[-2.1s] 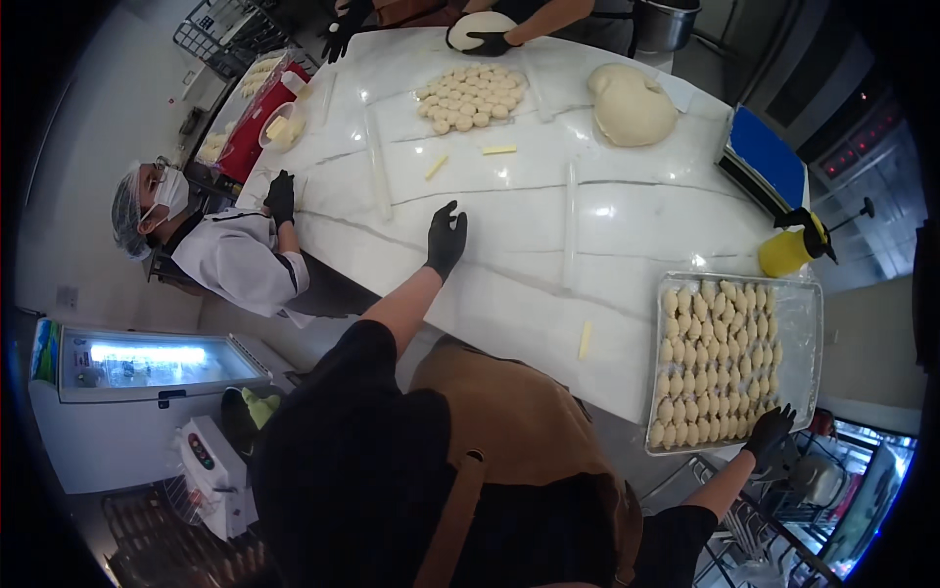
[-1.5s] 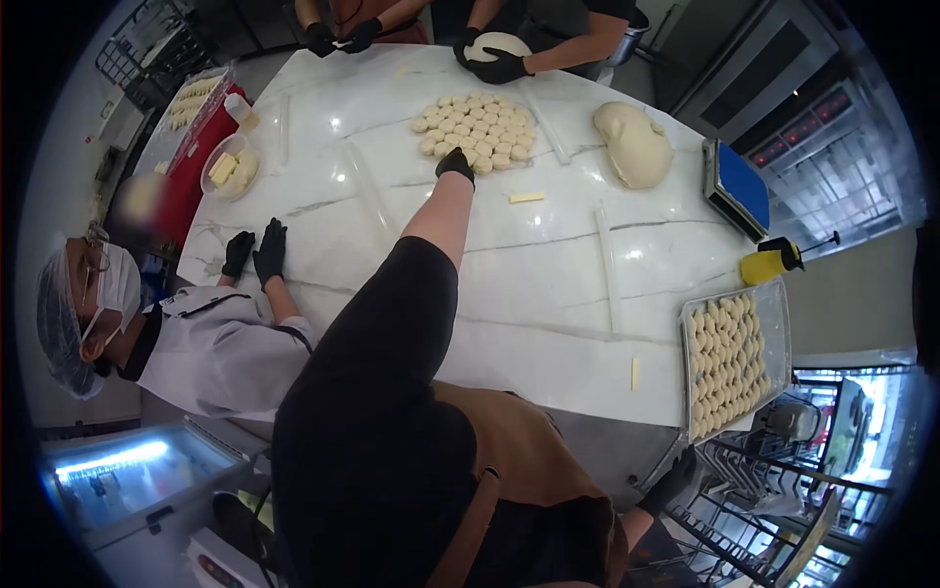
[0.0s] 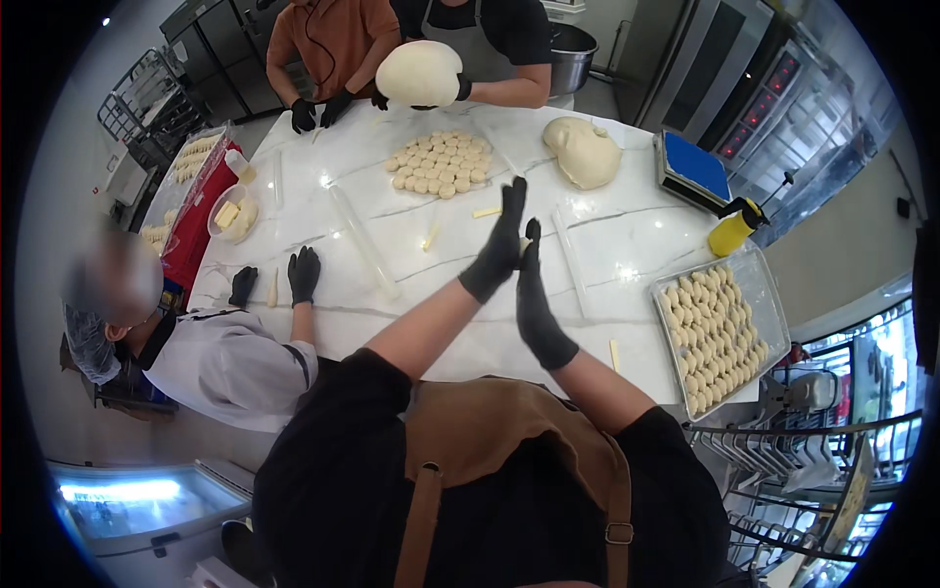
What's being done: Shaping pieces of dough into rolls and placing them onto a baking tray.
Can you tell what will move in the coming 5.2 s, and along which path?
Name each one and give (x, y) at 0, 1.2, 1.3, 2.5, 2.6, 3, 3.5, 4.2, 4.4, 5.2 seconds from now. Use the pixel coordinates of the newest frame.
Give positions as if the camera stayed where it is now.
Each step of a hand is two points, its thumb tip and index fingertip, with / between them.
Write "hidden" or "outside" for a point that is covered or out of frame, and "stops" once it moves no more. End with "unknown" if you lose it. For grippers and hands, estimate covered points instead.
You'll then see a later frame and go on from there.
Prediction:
small dough piece: (524, 245) (530, 286) (530, 289) (526, 328) (525, 330) (526, 323) (527, 315) (525, 323) (526, 318) (525, 329)
translucent rolling pin: (570, 265) (570, 265) (570, 265) (570, 265) (570, 265) (570, 265) (570, 265) (570, 265) (571, 256) (526, 325)
left hand: (530, 214)/(536, 198) (542, 226)/(558, 227) (538, 224)/(558, 230) (532, 256)/(551, 268) (541, 268)/(558, 283) (518, 267)/(539, 283) (526, 303)/(527, 307) (530, 308)/(524, 299) (530, 337)/(532, 306) (499, 336)/(502, 305)
right hand: (552, 230)/(543, 206) (568, 239)/(548, 221) (568, 239)/(548, 224) (563, 260)/(537, 278) (550, 266)/(527, 284) (515, 272)/(515, 259) (529, 330)/(523, 332) (538, 344)/(536, 360) (575, 298)/(590, 291) (548, 337)/(558, 307)

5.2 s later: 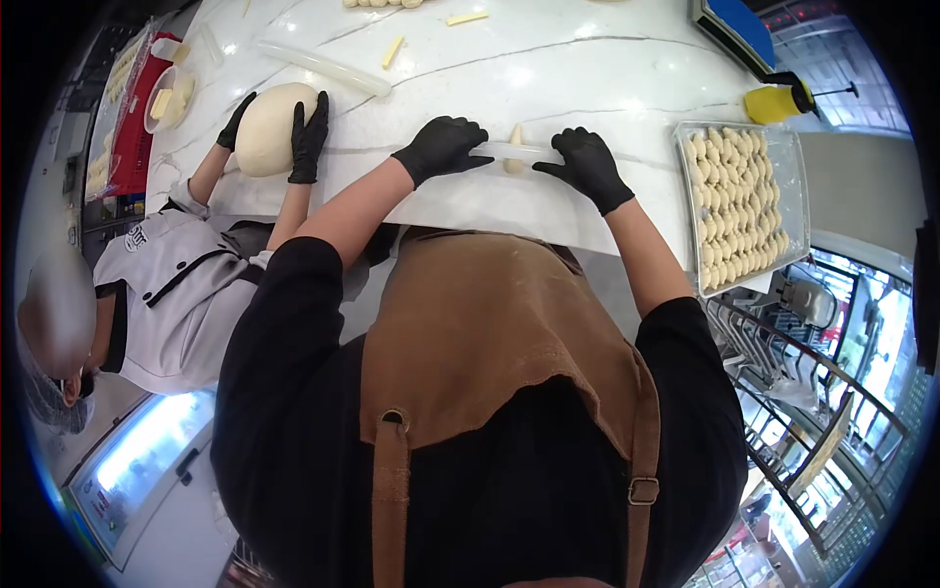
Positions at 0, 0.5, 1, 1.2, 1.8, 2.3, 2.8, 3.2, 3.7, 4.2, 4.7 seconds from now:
small dough piece: (514, 148) (514, 148) (514, 148) (514, 148) (514, 148) (514, 148) (514, 148) (514, 148) (512, 164) (516, 171) (517, 153)
translucent rolling pin: (517, 151) (518, 192) (498, 184) (505, 165) (523, 195) (506, 177) (518, 182) (522, 170) (508, 195) (527, 171) (538, 176)
left hand: (481, 164)/(486, 127) (490, 176)/(499, 159) (466, 177)/(474, 151) (469, 187)/(467, 163) (488, 192)/(497, 171) (480, 169)/(492, 142) (479, 180)/(489, 158) (494, 161)/(504, 132) (527, 139)/(495, 142) (524, 148)/(517, 149) (517, 161)/(519, 154)
right hand: (543, 168)/(558, 133) (547, 221)/(557, 203) (527, 208)/(530, 193) (545, 161)/(535, 138) (564, 201)/(560, 183) (533, 210)/(536, 188) (563, 202)/(554, 169) (555, 186)/(557, 164) (540, 221)/(539, 198) (557, 194)/(560, 169) (470, 196)/(503, 160)

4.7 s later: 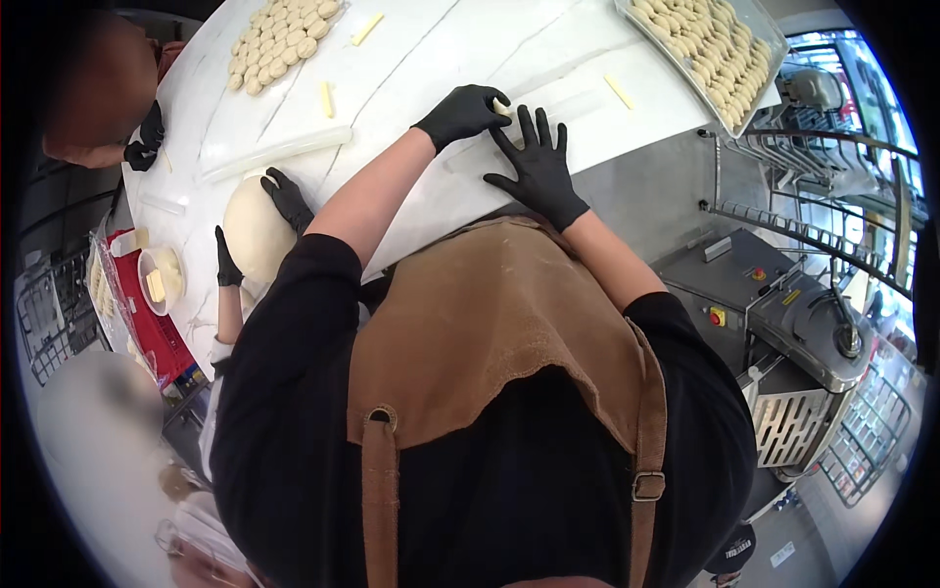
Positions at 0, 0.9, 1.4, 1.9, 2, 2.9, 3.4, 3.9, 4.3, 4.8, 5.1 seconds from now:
small dough piece: (504, 112) (486, 76) (484, 106) (465, 85) (433, 33) (488, 55) (591, 28) stops
translucent rolling pin: (535, 121) (512, 104) (497, 73) (487, 62) (493, 80) (484, 14) (545, 10) stops
yellow butter strip: (618, 93) (618, 93) (618, 93) (618, 93) (618, 93) (618, 93) (618, 93) (595, 91) (623, 86) (613, 90) (611, 99)
left hand: (507, 119)/(503, 112) (485, 76)/(485, 76) (489, 63)/(490, 61) (478, 56)/(481, 56) (473, 56)/(475, 58) (494, 67)/(452, 45) (544, 121)/(513, 82) (569, 109)/(560, 89) (592, 91)/(598, 73) (586, 100)/(589, 85) (586, 105)/(589, 95)
right hand: (487, 175)/(493, 126) (470, 144)/(474, 100) (454, 96)/(458, 52) (454, 86)/(453, 48) (466, 123)/(468, 82) (523, 42)/(524, 26) (618, 71)/(619, 64) (599, 103)/(598, 95) (612, 102)/(605, 87) (608, 110)/(601, 95) (602, 115)/(595, 105)

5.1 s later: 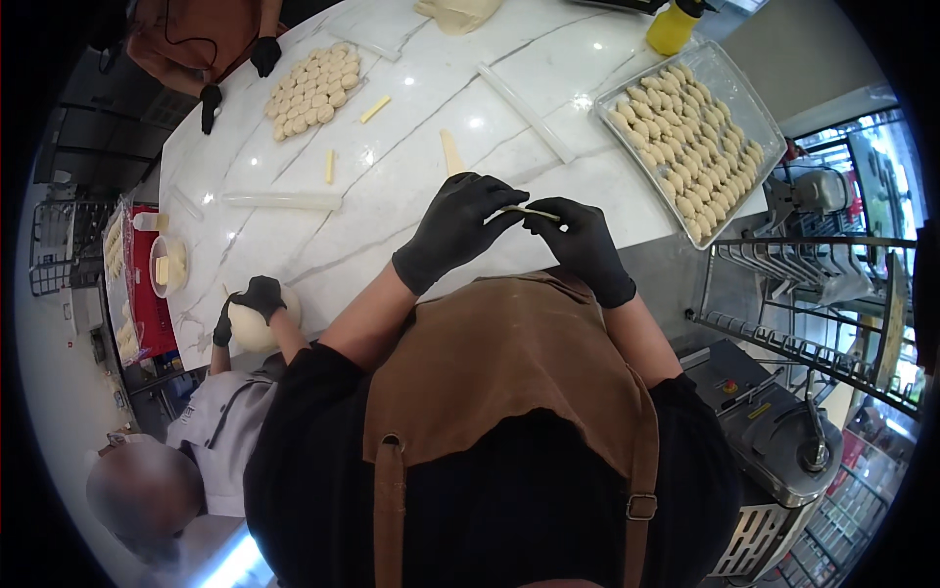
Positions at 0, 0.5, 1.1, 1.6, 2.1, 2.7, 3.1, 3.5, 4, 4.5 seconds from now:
small dough piece: (452, 157) (452, 157) (452, 157) (452, 157) (452, 157) (451, 203) (459, 201) stops
yellow butter strip: (532, 212) (532, 218) hidden hidden (585, 200) stops
left hand: (514, 215)/(518, 206) (518, 222)/(521, 216) (512, 216)/(514, 215) (464, 218)/(465, 208) (464, 220)/(466, 210) (467, 233)/(462, 236) (464, 233)/(457, 233) (482, 235)/(458, 191) (483, 239)/(467, 189) (472, 236)/(454, 188)
right hand: (533, 224)/(529, 215) (535, 226)/(529, 225) (534, 218)/(524, 224) (564, 195)/(570, 178) (479, 214)/(479, 216) (484, 228)/(493, 228) (482, 229)/(495, 226) (506, 209)/(513, 191) (492, 241)/(485, 185) (485, 239)/(470, 183)

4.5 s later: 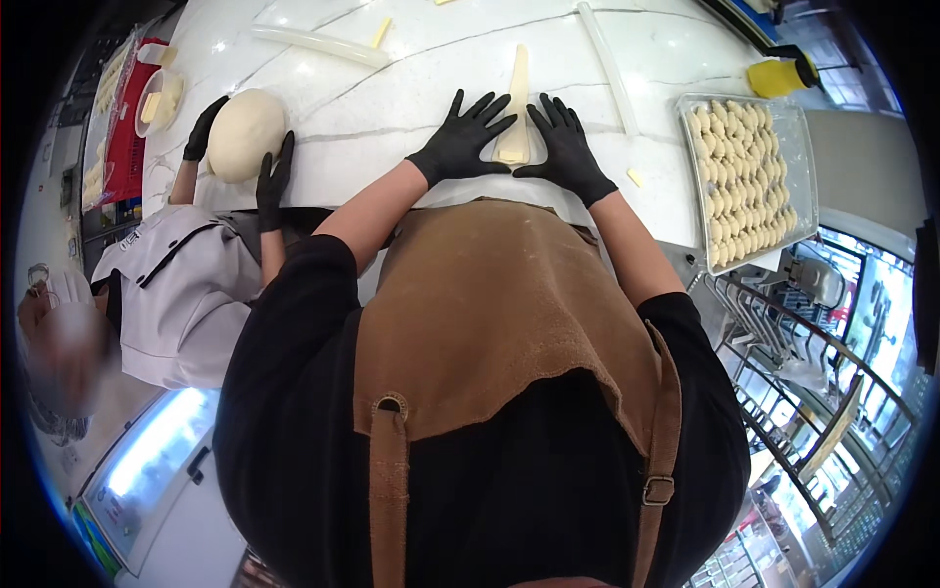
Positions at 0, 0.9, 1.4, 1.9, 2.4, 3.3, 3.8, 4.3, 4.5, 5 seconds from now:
small dough piece: (515, 121) (513, 120) (518, 112) (518, 108) (518, 103) (515, 112) (517, 114) (518, 102) (519, 105) (525, 86)
left hand: (506, 160)/(508, 106) (488, 143)/(491, 91) (502, 172)/(504, 157) (506, 155)/(502, 150) (505, 148)/(504, 141) (498, 147)/(504, 138) (518, 174)/(505, 128) (532, 191)/(510, 127) (532, 201)/(516, 141) (460, 87)/(441, 63)
right hand: (518, 169)/(527, 108) (532, 156)/(549, 104) (519, 173)/(519, 155) (521, 159)/(521, 152) (521, 150)/(520, 145) (528, 153)/(522, 139) (506, 167)/(524, 128) (500, 172)/(523, 128) (501, 186)/(518, 143) (525, 119)/(519, 94)

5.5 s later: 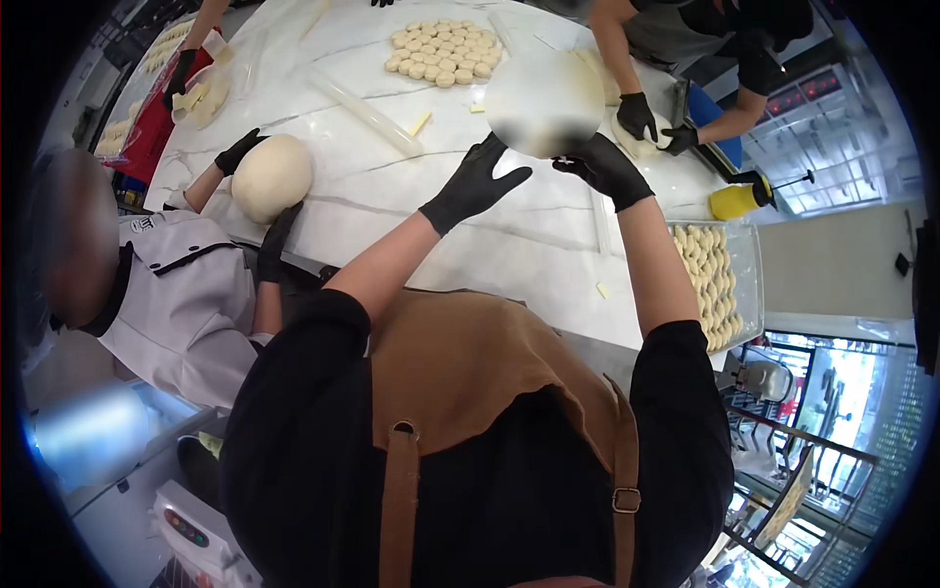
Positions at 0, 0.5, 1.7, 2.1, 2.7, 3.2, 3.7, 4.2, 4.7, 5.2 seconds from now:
small dough piece: (528, 198) (533, 196) (545, 222) (556, 222) (564, 223) (572, 222) (566, 222) (571, 225) (578, 221) (546, 239)
left hand: (521, 170)/(516, 147) (528, 198)/(521, 205) (530, 218)/(519, 223) (536, 216)/(528, 222) (544, 223)/(538, 227) (548, 223)/(544, 227) (552, 220)/(553, 221) (551, 210)/(554, 217) (556, 212)/(559, 215) (523, 231)/(516, 211)
right hand: (555, 145)/(545, 138) (558, 186)/(542, 183) (563, 219)/(544, 211) (570, 222)/(551, 205) (575, 225)/(555, 207) (584, 226)/(569, 204) (576, 225)/(567, 208) (582, 231)/(575, 215) (586, 229)/(575, 205) (547, 241)/(542, 230)

